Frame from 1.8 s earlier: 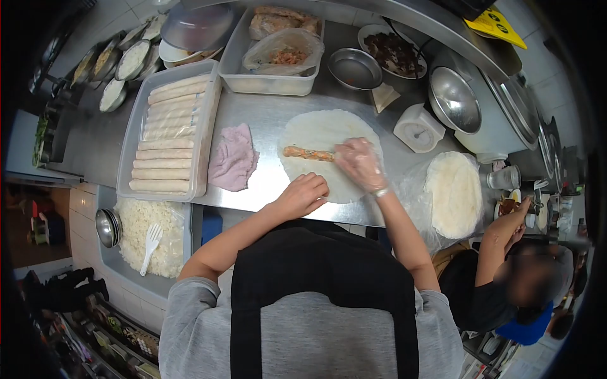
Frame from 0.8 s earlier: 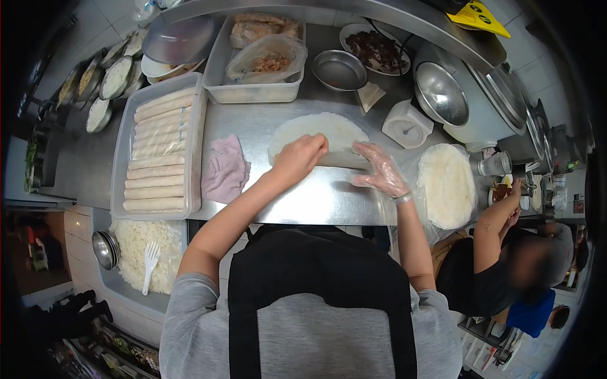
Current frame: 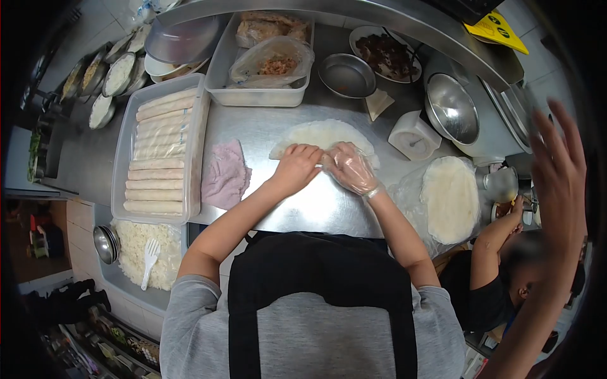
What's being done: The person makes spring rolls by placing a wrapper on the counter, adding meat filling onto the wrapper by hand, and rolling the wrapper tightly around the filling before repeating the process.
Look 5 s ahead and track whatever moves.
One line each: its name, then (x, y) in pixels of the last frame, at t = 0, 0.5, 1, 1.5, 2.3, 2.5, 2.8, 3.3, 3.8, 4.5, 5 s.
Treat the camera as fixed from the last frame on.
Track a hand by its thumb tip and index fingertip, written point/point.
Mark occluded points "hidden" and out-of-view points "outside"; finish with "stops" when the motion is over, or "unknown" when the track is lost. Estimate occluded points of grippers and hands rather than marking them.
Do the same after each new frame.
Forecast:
left hand: (319, 169)/(323, 149) (306, 166)/(306, 151) (320, 166)/(319, 153) (290, 166)/(287, 142) (271, 250)/(270, 232) (303, 296)/(305, 287) (285, 291)/(278, 276) (134, 206)/(77, 175) (153, 191)/(95, 168) (145, 180)/(95, 157) (136, 198)/(82, 185)
right hand: (333, 155)/(334, 148) (351, 167)/(359, 154) (323, 164)/(333, 153) (335, 176)/(343, 162) (377, 240)/(326, 210) (346, 222)/(303, 196) (319, 218)/(292, 203) (309, 232)/(292, 218) (305, 236)/(291, 219) (312, 234)/(297, 223) (295, 236)/(283, 223)

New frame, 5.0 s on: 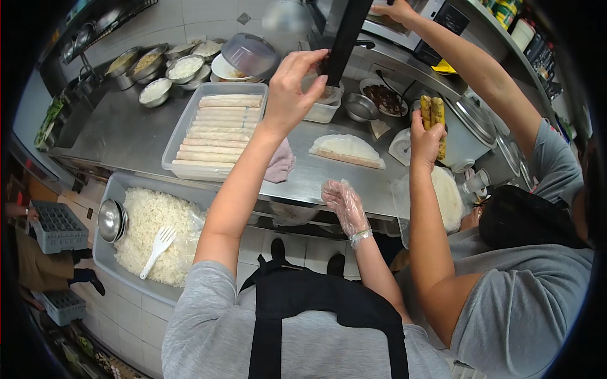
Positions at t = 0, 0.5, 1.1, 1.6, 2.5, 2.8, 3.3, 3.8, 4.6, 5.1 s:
black microwave door: (337, 34) (377, 24) (368, 16) (358, 21) hidden hidden hidden hidden hidden hidden
left hand: (324, 73)/(327, 48) (397, 85)/(403, 54) (417, 63)/(413, 39) (415, 57)/(413, 36) (369, 167)/(367, 157) (373, 169)/(372, 159) (379, 171)/(378, 161) (352, 164)/(350, 153) (327, 159)/(327, 150) (332, 161)/(331, 153)
right hand: (343, 180)/(329, 181) (352, 170)/(337, 173) (385, 146)/(374, 146) (380, 144)/(370, 142) (355, 138)/(359, 142) (354, 137)/(361, 142) (355, 137)/(361, 142) (336, 137)/(340, 141) stops

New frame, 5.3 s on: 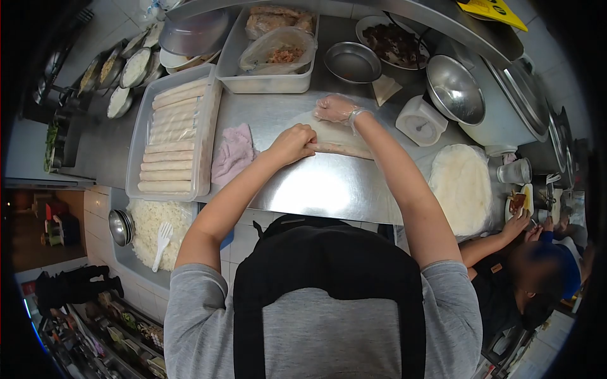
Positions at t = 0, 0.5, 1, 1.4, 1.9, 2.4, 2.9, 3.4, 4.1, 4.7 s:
spring roll wrapper with meat filling: (330, 139) (329, 138) (334, 138) (335, 138) (337, 139) (334, 140) (332, 143) (324, 151) stops
left hand: (314, 153)/(312, 140) (327, 157)/(325, 143) (344, 158)/(342, 145) (357, 160)/(354, 148) (377, 166)/(373, 152) (364, 164)/(361, 150) (331, 160)/(325, 147) (323, 167)/(316, 155) (290, 169)/(286, 160) (326, 181)/(334, 158)
right hand: (314, 110)/(325, 112) (320, 112)/(324, 111) (337, 111)/(344, 115) (347, 118)/(351, 119) (344, 117)/(349, 120) (351, 123)/(355, 123) (349, 162)/(356, 150) (330, 169)/(335, 154) (355, 172)/(366, 164) (366, 161)/(374, 159)

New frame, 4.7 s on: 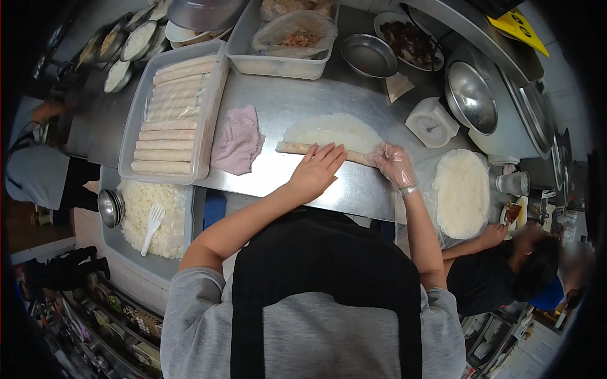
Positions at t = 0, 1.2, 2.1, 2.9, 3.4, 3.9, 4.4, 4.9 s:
left hand: (333, 173)/(344, 150) (341, 162)/(348, 136) (340, 174)/(343, 142) stops
right hand: (374, 157)/(382, 155) (372, 59)/(376, 59) (344, 111)/(351, 103) (368, 135)/(379, 125) (377, 137)/(387, 126) (370, 63)/(374, 54) (315, 126)/(323, 111) (322, 119)/(332, 106)

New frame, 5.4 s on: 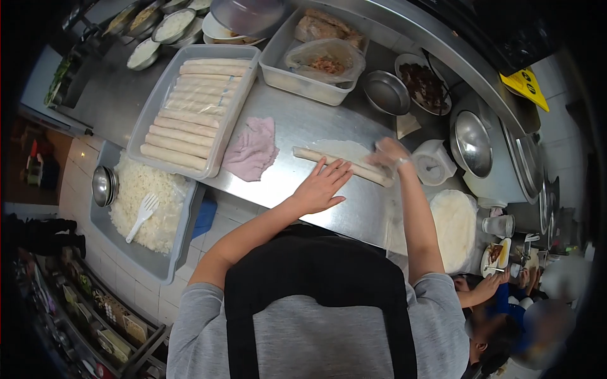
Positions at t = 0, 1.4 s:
left hand: (344, 197)/(351, 169) (343, 157)/(354, 150)

